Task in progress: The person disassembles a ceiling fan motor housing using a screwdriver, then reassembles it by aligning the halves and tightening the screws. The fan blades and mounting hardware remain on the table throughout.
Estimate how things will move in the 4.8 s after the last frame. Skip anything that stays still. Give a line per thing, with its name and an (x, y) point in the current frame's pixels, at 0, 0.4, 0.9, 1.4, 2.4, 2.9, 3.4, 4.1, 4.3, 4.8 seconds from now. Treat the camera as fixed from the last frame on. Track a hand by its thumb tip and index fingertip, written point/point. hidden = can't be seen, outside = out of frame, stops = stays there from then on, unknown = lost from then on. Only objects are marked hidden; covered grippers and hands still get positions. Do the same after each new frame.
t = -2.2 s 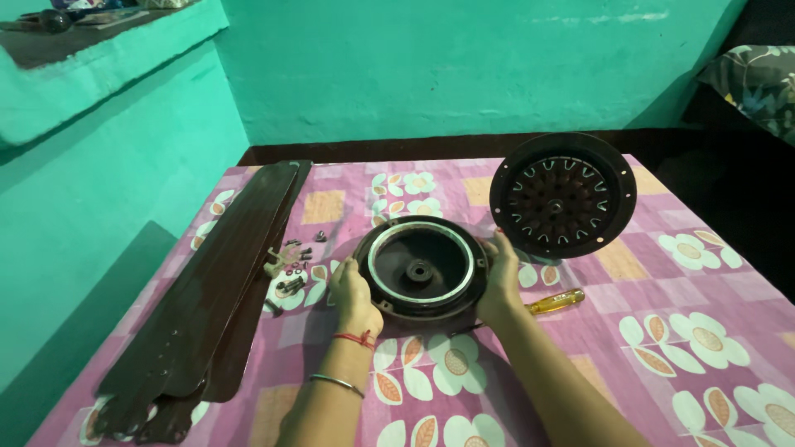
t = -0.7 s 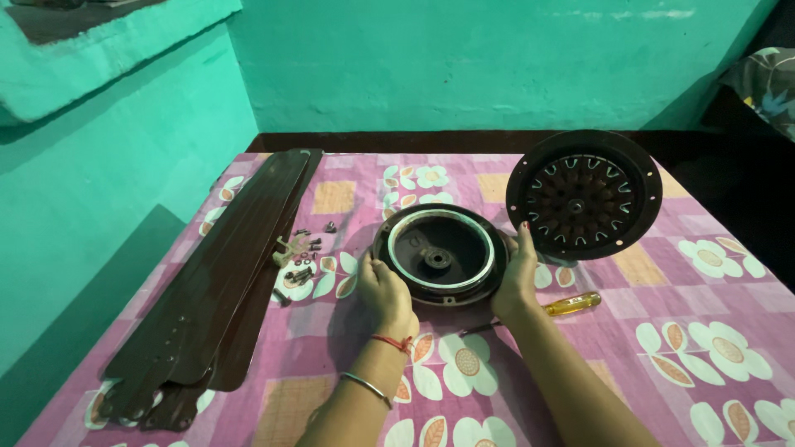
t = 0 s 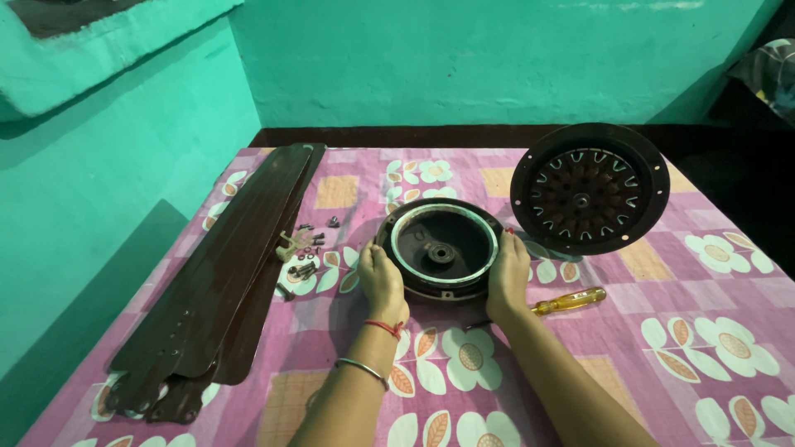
left hand: (375, 246)/(382, 235) (376, 246)/(376, 236) (376, 245)/(377, 234) (378, 237)/(379, 224) (433, 262)/(388, 207) (437, 275)/(399, 210) (439, 272)/(391, 206) (405, 233)/(365, 203) (389, 236)/(368, 217) (380, 240)/(376, 223)
right hand: (509, 233)/(495, 232) (509, 233)/(502, 232) (510, 231)/(501, 229) (506, 225)/(491, 223) (455, 281)/(483, 216) (455, 278)/(484, 211) (455, 276)/(488, 211) (480, 229)/(484, 216) (451, 265)/(454, 253) (439, 273)/(436, 268)

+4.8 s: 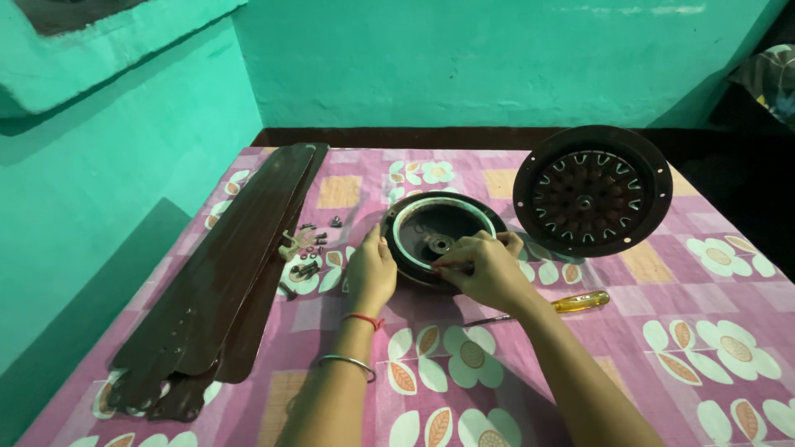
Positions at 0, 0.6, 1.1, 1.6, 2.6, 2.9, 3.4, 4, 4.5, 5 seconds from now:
yellow-handled screwdriver: (559, 305) (559, 305) (559, 305) (567, 328) (562, 201) (530, 166) (441, 156) (447, 167) (474, 169) (475, 169)
right hand: (441, 273)/(438, 268) (464, 251)/(466, 246) (516, 258)/(515, 247) (571, 323)/(560, 299) (585, 215)/(590, 198) (550, 188)/(565, 167) (460, 165)/(469, 156) (456, 174)/(469, 168) (458, 174)/(467, 196) (459, 177)/(469, 195)

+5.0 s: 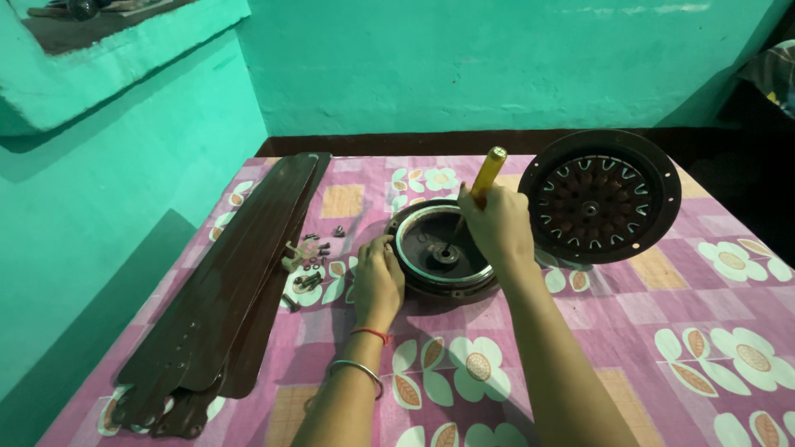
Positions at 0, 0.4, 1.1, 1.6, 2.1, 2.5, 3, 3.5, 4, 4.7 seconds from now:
yellow-handled screwdriver: (476, 196) (464, 198) (468, 198) (458, 200) (468, 200) (482, 190) (515, 202) (536, 188) (454, 212) (538, 169)
right hand: (463, 187)/(474, 205) (449, 194)/(464, 212) (453, 194)/(463, 215) (447, 196)/(458, 217) (452, 192)/(460, 212) (466, 175)/(474, 200) (499, 202)/(518, 211) (518, 186)/(533, 195) (435, 217)/(456, 231) (518, 174)/(528, 186)

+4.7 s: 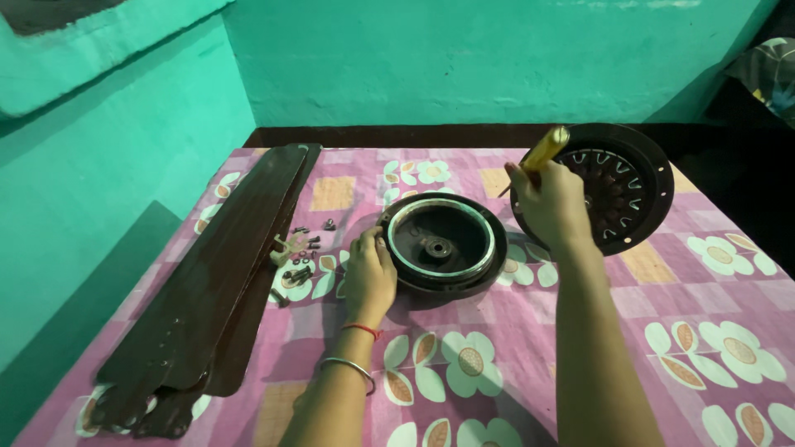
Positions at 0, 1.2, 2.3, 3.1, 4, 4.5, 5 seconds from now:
yellow-handled screwdriver: (532, 161) (501, 142) (403, 159) (476, 189) (469, 222) (530, 179) (548, 277)
right hand: (511, 166)/(521, 179) (485, 155)/(525, 80) (383, 173)/(415, 101) (458, 204)/(504, 115) (455, 247)/(488, 153) (507, 185)/(599, 97) (577, 286)/(508, 263)

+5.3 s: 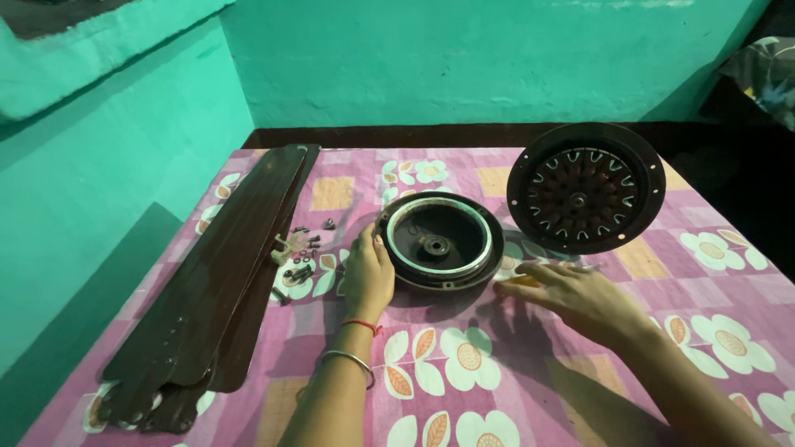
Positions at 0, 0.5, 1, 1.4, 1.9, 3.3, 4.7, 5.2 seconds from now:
yellow-handled screwdriver: (524, 283) (552, 258) stops
black motor housing half with stator and downrod: (585, 189) (585, 189) (585, 189) (585, 189) (593, 186) (593, 205) (548, 225) (568, 216)
left hand: (379, 238)/(373, 223) (378, 234)/(367, 218) (440, 227)/(404, 190) (516, 211)/(478, 169) (575, 160)/(527, 130) (563, 145)/(534, 160) (490, 154)/(515, 165) (514, 147)/(536, 143)
right hand: (547, 291)/(491, 282) (532, 283)/(529, 248) (673, 225)/(662, 223) (679, 222)/(640, 209) (650, 224)/(635, 208) (684, 224)/(636, 205) (584, 159)/(590, 179) (651, 135)/(631, 169)

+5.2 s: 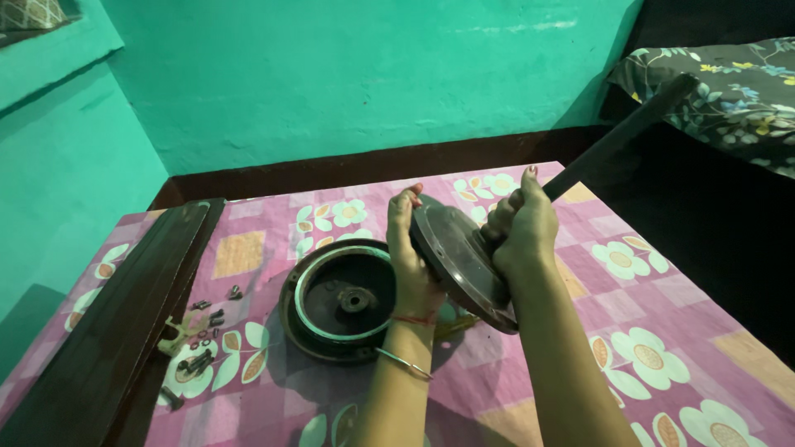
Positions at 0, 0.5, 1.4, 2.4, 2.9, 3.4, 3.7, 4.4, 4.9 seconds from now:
black motor housing half with silver ring: (352, 298) (352, 298) (288, 311) (335, 354) (346, 359) stops
black motor housing half with stator and downrod: (470, 263) (455, 260) (365, 282) (334, 281) (342, 287) stops
left hand: (397, 201)/(421, 193) (338, 238)/(319, 229) (237, 288)/(269, 264) (265, 289)/(259, 270) (277, 295)/(266, 274) (283, 300)/(273, 276) (284, 298)/(274, 276) (289, 293)/(268, 265) (302, 292)/(272, 272)
right hand: (536, 168)/(524, 204) (525, 152)/(518, 207) (382, 214)/(392, 253) (301, 194)/(316, 229) (308, 210)/(323, 239) (315, 209)/(328, 233) (317, 211)/(332, 240) (317, 213)/(336, 243) (317, 219)/(331, 238)

